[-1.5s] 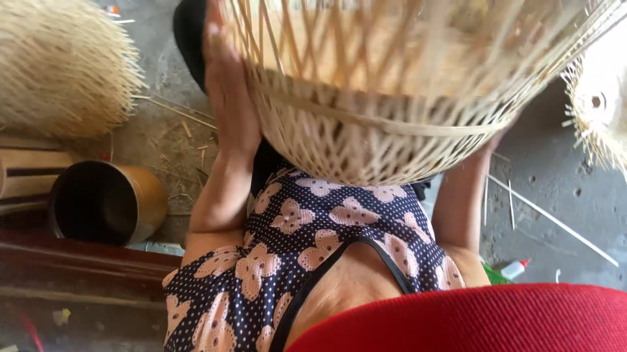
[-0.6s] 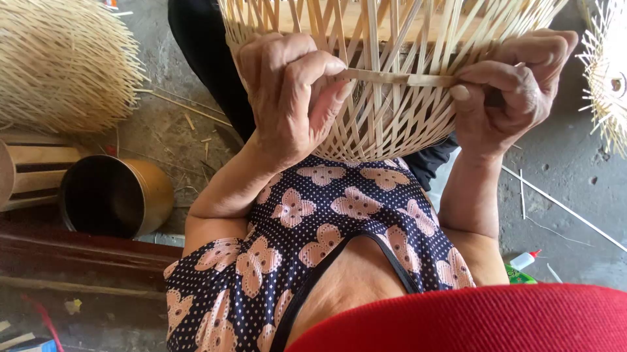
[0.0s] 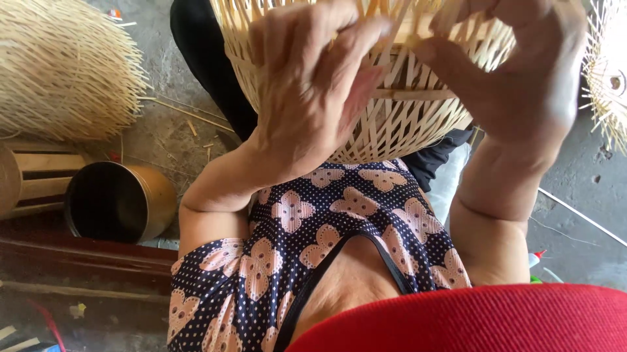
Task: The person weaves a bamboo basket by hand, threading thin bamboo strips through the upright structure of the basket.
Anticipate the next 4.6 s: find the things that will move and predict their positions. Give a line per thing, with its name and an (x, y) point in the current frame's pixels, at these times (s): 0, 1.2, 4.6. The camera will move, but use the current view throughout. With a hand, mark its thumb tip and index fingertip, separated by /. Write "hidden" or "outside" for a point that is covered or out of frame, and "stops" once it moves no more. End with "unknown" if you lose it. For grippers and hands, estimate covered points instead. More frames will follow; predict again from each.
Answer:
open-weave bamboo basket with a hoop band and wooden form: (377, 64) (387, 61) (399, 62)
left hand: (383, 61)/(378, 25) (431, 58)/(443, 9) (421, 43)/outside
right hand: (430, 52)/(458, 23) (445, 53)/(463, 22) (469, 23)/(485, 13)

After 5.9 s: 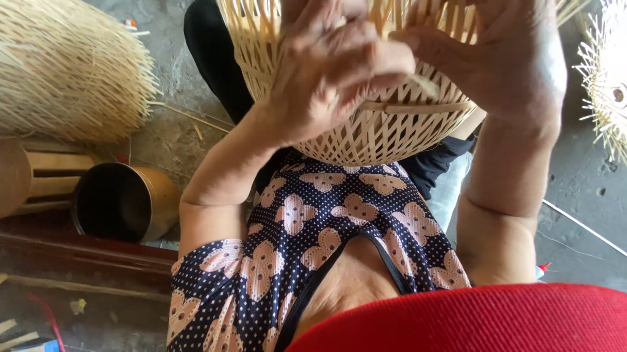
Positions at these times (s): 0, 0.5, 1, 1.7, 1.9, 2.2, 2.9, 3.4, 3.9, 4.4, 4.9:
open-weave bamboo basket with a hoop band and wooden form: (377, 68) (370, 66) (370, 69) (378, 68) (377, 70) (367, 73) (367, 69) (370, 69) (368, 67) (370, 66) (364, 70)
left hand: (399, 61)/(405, 57) (373, 45)/(361, 19) (362, 60)/(351, 50) (371, 65)/(364, 49) (378, 63)/(377, 30) (389, 81)/(364, 22) (378, 107)/(371, 100) (375, 103)/(378, 109) (381, 81)/(368, 69) (373, 76)/(360, 62) (381, 85)/(389, 76)
right hand: (437, 25)/(436, 22) (433, 27)/(436, 25) (398, 65)/outside (441, 55)/(482, 33) (441, 51)/(465, 27) (427, 61)/(454, 16) (393, 73)/(408, 32) (396, 70)/(407, 26) (395, 60)/(413, 11) (399, 47)/(423, 15) (399, 43)/(411, 4)

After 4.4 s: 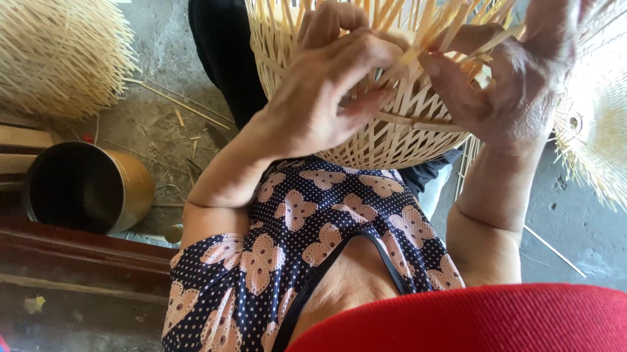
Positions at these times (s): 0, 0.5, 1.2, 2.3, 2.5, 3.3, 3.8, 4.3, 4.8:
left hand: (397, 83)/(393, 67) (405, 92)/(415, 84) (404, 81)/(397, 80) (392, 92)/(371, 79) (397, 82)/(370, 71) (369, 48)/(370, 24) (376, 49)/(365, 35) (370, 58)/(374, 5) (387, 79)/(372, 84)
right hand: (425, 59)/(453, 32) (427, 55)/(446, 20) (420, 57)/outside (422, 59)/(441, 44) (417, 65)/(431, 50) (433, 49)/(440, 38) (433, 47)/(445, 35) (429, 56)/(441, 41) (431, 46)/(435, 42)

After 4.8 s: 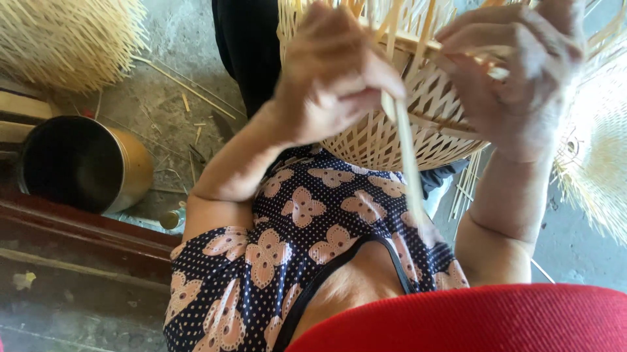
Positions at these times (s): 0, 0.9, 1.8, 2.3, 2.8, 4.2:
open-weave bamboo basket with a hoop band and wooden form: (413, 76) (414, 77) (411, 80) (412, 82) (409, 79) (429, 82)
left hand: (409, 83)/(395, 87) (406, 72)/(403, 59) (337, 39)/outside (309, 55)/outside (320, 69)/outside (362, 84)/(318, 26)
right hand: (457, 53)/(461, 49) (422, 67)/(453, 30) unknown

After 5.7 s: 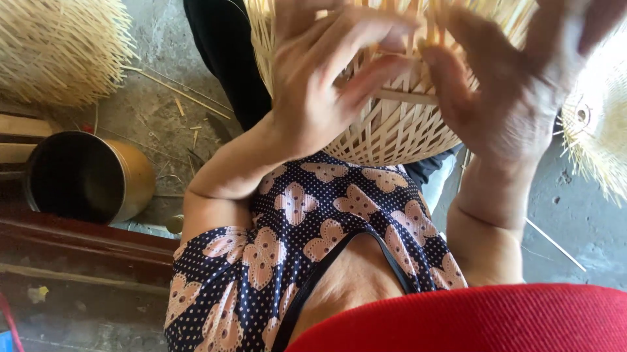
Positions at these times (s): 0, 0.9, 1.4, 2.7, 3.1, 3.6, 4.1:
open-weave bamboo basket with a hoop band and wooden form: (392, 68) (385, 66) (387, 70) (377, 64) (371, 62) (396, 64) (393, 66)
left hand: (405, 61)/(398, 35) (357, 46)/(346, 41) (377, 50)/(375, 27) (384, 69)/(365, 58) (391, 70)/(386, 33) (382, 71)/(373, 39) (393, 72)/(391, 37)
right hand: (441, 60)/(461, 42) (407, 81)/(437, 45) (394, 74)/(419, 18) (413, 63)/(427, 28) (404, 67)/(414, 28) (413, 49)/(432, 14) (413, 64)/(427, 24)

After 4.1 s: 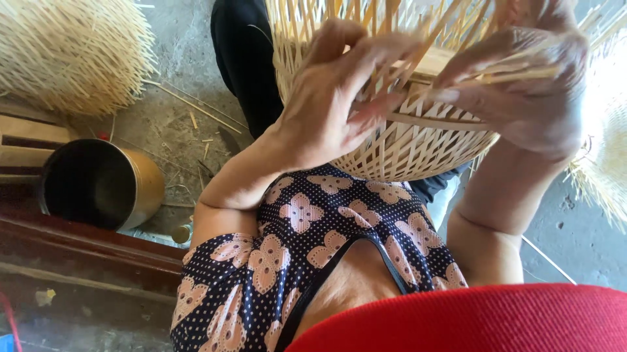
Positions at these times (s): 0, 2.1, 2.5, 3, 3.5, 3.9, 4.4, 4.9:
open-weave bamboo basket with a hoop band and wooden form: (402, 83) (400, 84) (391, 83) (416, 87) (404, 95) (403, 96) (403, 98) (405, 89)
left hand: (401, 88)/(400, 57) (383, 63)/(378, 36) (307, 78)/(296, 67) (277, 39)/(287, 19) (274, 44)/(279, 15) (280, 50)/(284, 16) (286, 50)/(288, 17) (383, 91)/(370, 80)
right hand: (420, 81)/(434, 45) (421, 63)/outside (461, 112)/(519, 73) (553, 101)/(581, 88) (513, 86)/(536, 84) (392, 150)/(405, 162) (414, 149)/(416, 160) (439, 79)/(490, 41)

